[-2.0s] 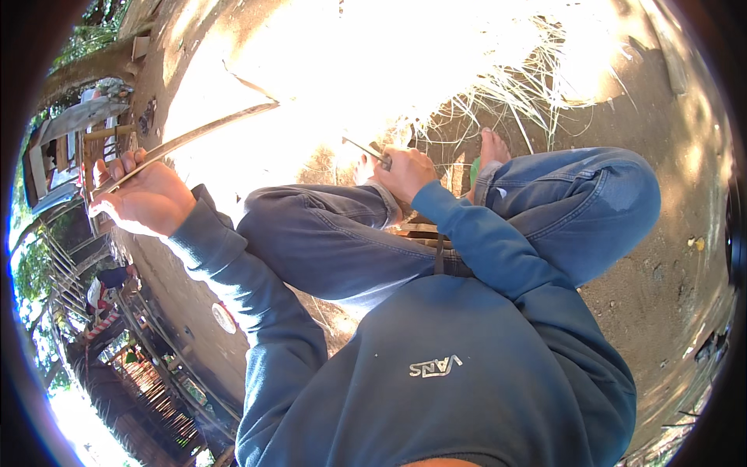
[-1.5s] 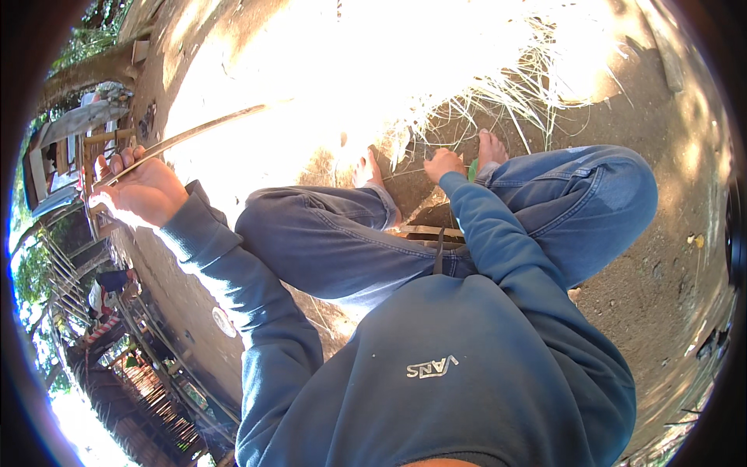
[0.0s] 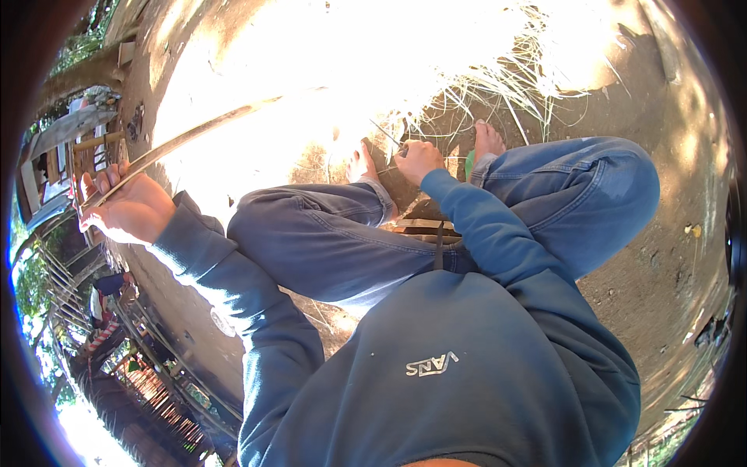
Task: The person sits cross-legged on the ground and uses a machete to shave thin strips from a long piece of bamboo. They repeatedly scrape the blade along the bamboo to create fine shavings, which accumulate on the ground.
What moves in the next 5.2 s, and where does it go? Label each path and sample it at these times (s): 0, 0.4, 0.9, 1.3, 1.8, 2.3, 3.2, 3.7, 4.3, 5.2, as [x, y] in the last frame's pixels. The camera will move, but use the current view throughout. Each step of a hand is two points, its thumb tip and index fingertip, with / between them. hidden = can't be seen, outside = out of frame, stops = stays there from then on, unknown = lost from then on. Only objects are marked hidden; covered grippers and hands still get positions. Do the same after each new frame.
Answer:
long bamboo strip: [201, 127] [202, 127] [204, 119] [206, 103] [208, 117] [208, 118] [207, 111] [211, 109] [201, 109] [186, 120]
machete: [376, 124] [365, 124] [388, 126] [381, 125] [346, 121] [371, 121] [317, 116] [404, 119] [360, 111] [360, 122]
left hand: [75, 233]/[88, 171] [74, 230]/[88, 169] [68, 222]/[88, 161] [66, 178]/[83, 157] [69, 212]/[88, 172] [76, 190]/[86, 177] [87, 179]/[86, 174] [85, 176]/[88, 172] [93, 167]/[87, 148] [91, 160]/[93, 172]
right hand: [394, 156]/[401, 153] [396, 155]/[404, 153] [405, 154]/[414, 151] [398, 155]/[406, 154] [379, 153]/[389, 152] [393, 150]/[403, 148] [369, 154]/[374, 152] [414, 145]/[425, 142] [379, 145]/[390, 145] [383, 154]/[392, 150]

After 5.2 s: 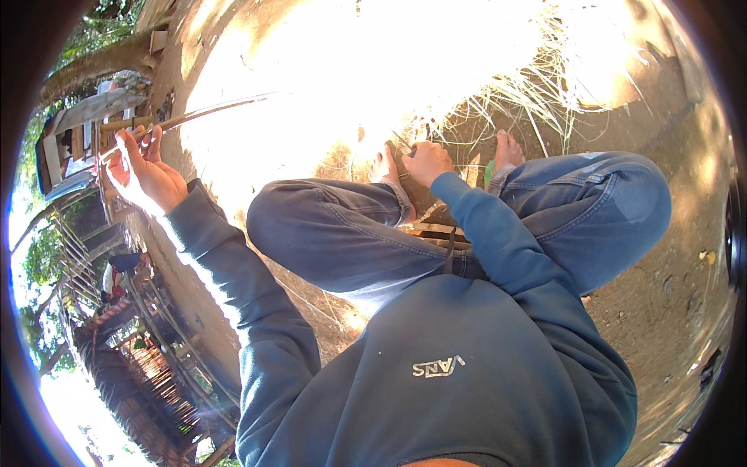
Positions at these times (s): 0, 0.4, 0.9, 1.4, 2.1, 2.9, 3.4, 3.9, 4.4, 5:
long bamboo strip: [217, 109] [221, 108] [224, 117] [224, 115] [224, 119] [221, 127] [227, 120] [224, 129] [229, 123] [225, 131]
machete: [385, 124] [417, 124] [397, 125] [413, 124] [316, 124] [382, 129] [423, 131] [386, 127] [400, 125] [344, 125]
left hand: [124, 135]/[124, 147] [117, 142]/[121, 152] [128, 148]/[130, 156] [130, 148]/[130, 156] [128, 151]/[132, 162] [133, 160]/[133, 169] [132, 153]/[134, 164] [132, 163]/[135, 175] [134, 157]/[133, 171] [137, 171]/[141, 177]
right hand: [405, 157]/[414, 154] [425, 148]/[436, 148] [414, 150]/[420, 152] [425, 148]/[434, 147] [380, 159]/[387, 158] [406, 155]/[416, 152] [433, 153]/[441, 152] [404, 153]/[415, 157] [417, 149]/[426, 148] [385, 158]/[393, 156]

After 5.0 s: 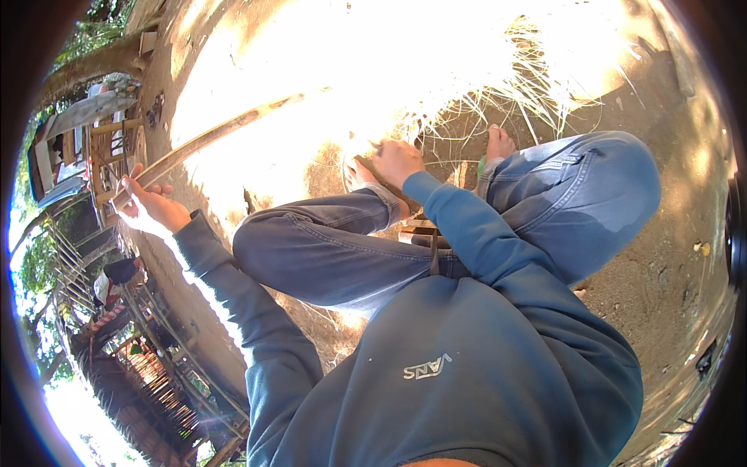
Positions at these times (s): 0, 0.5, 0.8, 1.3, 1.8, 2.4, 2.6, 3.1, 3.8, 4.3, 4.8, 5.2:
long bamboo strip: [212, 134] [207, 142] [213, 138] [217, 132] [212, 119] [209, 119] [205, 117] [196, 76] [417, 61] [273, 43] [219, 88] [195, 128]
machete: [333, 124] [352, 126] [379, 126] [384, 127] [403, 104] [422, 96] [426, 90] [416, 92] [410, 84] [430, 96] [432, 86] [437, 85]
left hand: [124, 179]/[128, 184] [126, 185]/[129, 190] [126, 183]/[129, 190] [120, 177]/[125, 184] [113, 156]/[119, 156] [116, 146]/[133, 132] [115, 148]/[131, 133] unknown
right hand: [375, 156]/[383, 154] [381, 153]/[389, 152] [394, 150]/[403, 151] [406, 148]/[414, 148] [423, 148]/[431, 154] [425, 131]/[437, 135] [431, 134]/[444, 137] [364, 145]/[370, 133] [408, 88]/[398, 96] [437, 104]/[447, 106] [430, 136]/[449, 118] [438, 119]/[454, 107]

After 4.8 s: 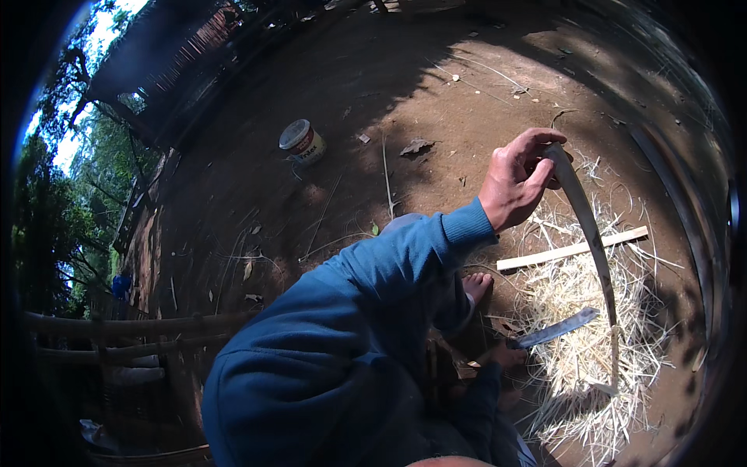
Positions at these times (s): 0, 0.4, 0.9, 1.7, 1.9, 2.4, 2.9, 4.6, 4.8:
long bamboo strip: [596, 248] [572, 231] [558, 253] [574, 270] [565, 279] [566, 278] [577, 284] [544, 244] [543, 244]
machete: [549, 333] [549, 336] [564, 348] [578, 342] [614, 327] [601, 300] [596, 304] [544, 279] [543, 276]
left hand: [549, 158]/[561, 138] [499, 127]/[507, 101] [509, 144]/[518, 113] [527, 139]/[536, 118] [539, 151]/[547, 132] [550, 178]/[560, 151] [576, 224]/[588, 178] [506, 172]/[517, 137] [505, 171]/[515, 135]
right hand: [505, 337]/[522, 350] [520, 341]/[531, 352] [565, 365]/[556, 356] [554, 352]/[542, 358] [552, 357]/[558, 354] [530, 349]/[542, 343] [532, 346]/[535, 344] [503, 334]/[509, 335] [503, 334]/[510, 334]

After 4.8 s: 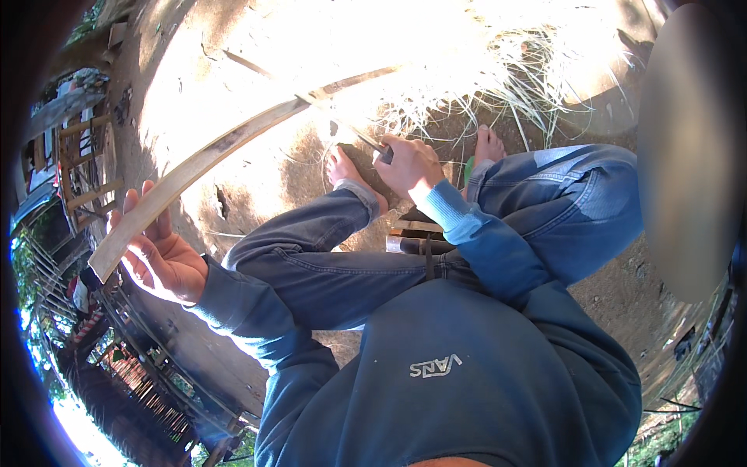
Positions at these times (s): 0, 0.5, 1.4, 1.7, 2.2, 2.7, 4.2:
machete: [315, 103] [327, 98] [329, 100] [328, 98] [377, 90] [346, 105] [356, 104]
left hand: [130, 239]/[116, 209] [125, 235]/[115, 205] [120, 244]/[110, 214] [121, 248]/[109, 216] [120, 247]/[109, 214] [113, 254]/[102, 229] [113, 253]/[103, 225]
right hand: [379, 158]/[386, 146] [383, 152]/[389, 144] [384, 153]/[388, 145] [383, 148]/[391, 137] [406, 136]/[413, 130] [387, 149]/[395, 145] [404, 149]/[412, 146]

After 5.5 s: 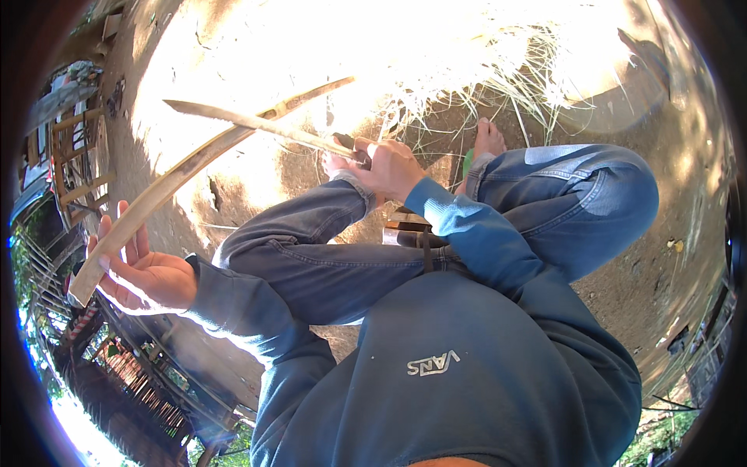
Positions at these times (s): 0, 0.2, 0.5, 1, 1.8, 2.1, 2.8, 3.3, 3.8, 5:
long bamboo strip: [203, 155] [200, 154] [202, 153] [206, 151] [205, 157] [206, 153] [210, 153] [206, 156] [210, 157] [188, 188]
machete: [271, 126] [323, 102] [347, 108] [373, 114] [357, 110] [391, 111] [275, 136] [377, 116] [309, 117] [355, 114]
left hand: [98, 253]/[95, 233] [98, 255]/[95, 235] [97, 252]/[94, 232] [100, 245]/[101, 231] [103, 250]/[106, 238] [102, 247]/[107, 235] [104, 251]/[102, 236] [103, 254]/[103, 238] [107, 249]/[110, 238] [113, 252]/[109, 240]
right hand: [360, 159]/[365, 148] [372, 152]/[379, 146] [389, 149]/[393, 144] [397, 148]/[403, 145] [391, 151]/[396, 145] [406, 148]/[412, 143] [363, 165]/[365, 158] [398, 155]/[402, 152] [372, 160]/[374, 155] [393, 158]/[398, 149]

